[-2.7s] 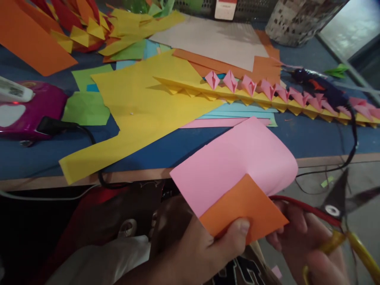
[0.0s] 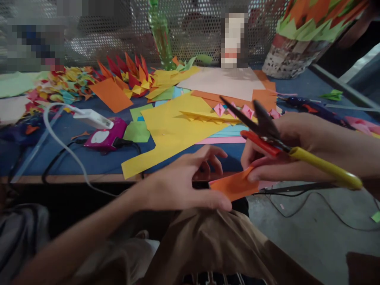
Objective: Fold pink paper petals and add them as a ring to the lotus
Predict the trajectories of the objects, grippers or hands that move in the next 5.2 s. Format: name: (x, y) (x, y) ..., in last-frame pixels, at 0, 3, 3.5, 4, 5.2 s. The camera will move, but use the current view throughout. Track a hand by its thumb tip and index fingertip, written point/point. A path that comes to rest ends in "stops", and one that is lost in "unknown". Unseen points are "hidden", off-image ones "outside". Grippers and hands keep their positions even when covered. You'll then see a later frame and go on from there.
pink paper sheet: (264, 184) (247, 153) (247, 144) (249, 139) (247, 140)
orange paper square: (235, 185) (199, 157) (202, 146) (203, 135) (206, 134)
scissors with yellow and red handles: (274, 141) (320, 105) (306, 116) (293, 126) (280, 120)
left hand: (236, 207)/(230, 161) (215, 161)/(208, 164) (218, 152)/(207, 156) (229, 153)/(223, 148) (225, 149)/(220, 141)
right hand: (251, 178)/(253, 170) (253, 157)/(273, 144) unknown

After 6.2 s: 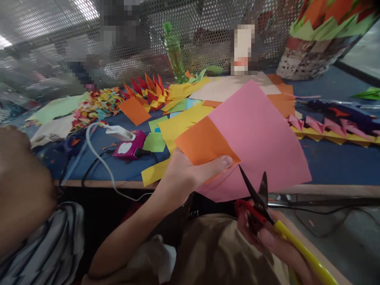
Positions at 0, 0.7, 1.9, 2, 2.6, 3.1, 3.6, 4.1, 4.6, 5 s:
pink paper sheet: (255, 146) (267, 143) (278, 154) (280, 155) (269, 151) (269, 150) (264, 151) (262, 154) (270, 162) (272, 165)
orange paper square: (207, 146) (210, 151) (210, 153) (212, 154) (214, 151) (213, 150) (213, 149) (213, 152) (223, 167) (226, 168)
scissors with yellow and red handles: (261, 208) (255, 192) (262, 192) (264, 193) (264, 194) (261, 196) (258, 193) (254, 192) (258, 196) (257, 197)
left hand: (235, 159)/(228, 137) (242, 162)/(235, 145) (248, 172)/(237, 144) (247, 173)/(236, 145) (246, 172)/(243, 148) (246, 173)/(239, 151) (242, 169)/(236, 144) (238, 169)/(234, 148) (245, 187)/(249, 160) (244, 188)/(246, 171)
right hand: (253, 224)/(246, 232) (247, 200)/(244, 220) (250, 207)/(249, 205) (253, 208)/(249, 204) (249, 217)/(269, 234) (239, 207)/(258, 229) (234, 208)/(261, 231) (244, 213)/(249, 219) (250, 208)/(248, 224) (248, 209)/(249, 226)

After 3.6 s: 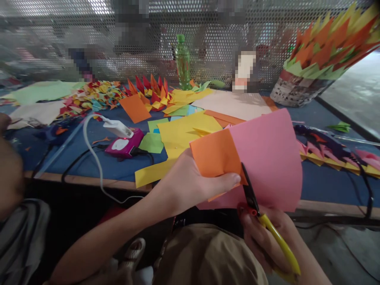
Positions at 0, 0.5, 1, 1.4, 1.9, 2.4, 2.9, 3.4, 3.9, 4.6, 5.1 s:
pink paper sheet: (264, 164) (262, 166) (268, 174) (269, 178) (263, 174) (260, 173) (258, 173) (264, 173) stops
orange paper square: (217, 157) (215, 160) (224, 174) (226, 176) (223, 174) (221, 173) (221, 173) (226, 176) (225, 179) stops
scissors with yellow and red handles: (254, 203) (248, 202) (253, 206) (253, 207) (250, 203) (249, 202) (248, 201) (253, 201) (251, 195) stops
left hand: (244, 178)/(238, 155) (240, 178)/(236, 158) (244, 196)/(249, 170) (242, 197)/(245, 181) (241, 194)/(243, 178) (239, 194)/(241, 177) (240, 191)/(238, 169) (244, 200)/(248, 174) (244, 201)/(247, 180) (246, 201)/(247, 183) (249, 204)/(247, 182)
right hand: (232, 216)/(254, 241) (239, 222)/(242, 229) (247, 217)/(241, 234) (245, 218)/(243, 236) (240, 212)/(246, 236) (241, 215)/(244, 244) (243, 218)/(244, 249) (248, 207)/(248, 233) (246, 206)/(254, 244) (246, 207)/(253, 250) (245, 204)/(254, 253)

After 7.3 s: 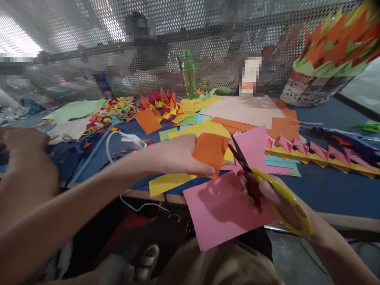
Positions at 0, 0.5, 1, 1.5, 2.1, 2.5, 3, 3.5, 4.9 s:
pink paper sheet: (229, 202) (229, 202) (229, 202) (229, 202) (229, 202) (229, 202) (229, 202) (244, 203) (231, 105)
orange paper square: (211, 152) (225, 167) (223, 166) (232, 184) (229, 185) (230, 185) (229, 184) (231, 186) (218, 171)
scissors with yellow and red handles: (245, 166) (249, 166) (248, 158) (262, 149) (339, 109) (330, 115) stops
left hand: (221, 179)/(217, 165) (242, 191)/(242, 177) (239, 189)/(237, 178) (228, 191)/(237, 182) (224, 189)/(231, 195) (224, 190)/(233, 195) (226, 189)/(231, 194) (225, 190)/(230, 196) (226, 179)/(224, 175)
right hand: (254, 183)/(244, 194) (253, 184)/(256, 209) (253, 172)/(249, 199) (266, 167)/(258, 189) (318, 101)/(316, 98) (307, 95)/(301, 92) (236, 153)/(233, 149) (231, 154)/(229, 156) (220, 166)/(222, 169)

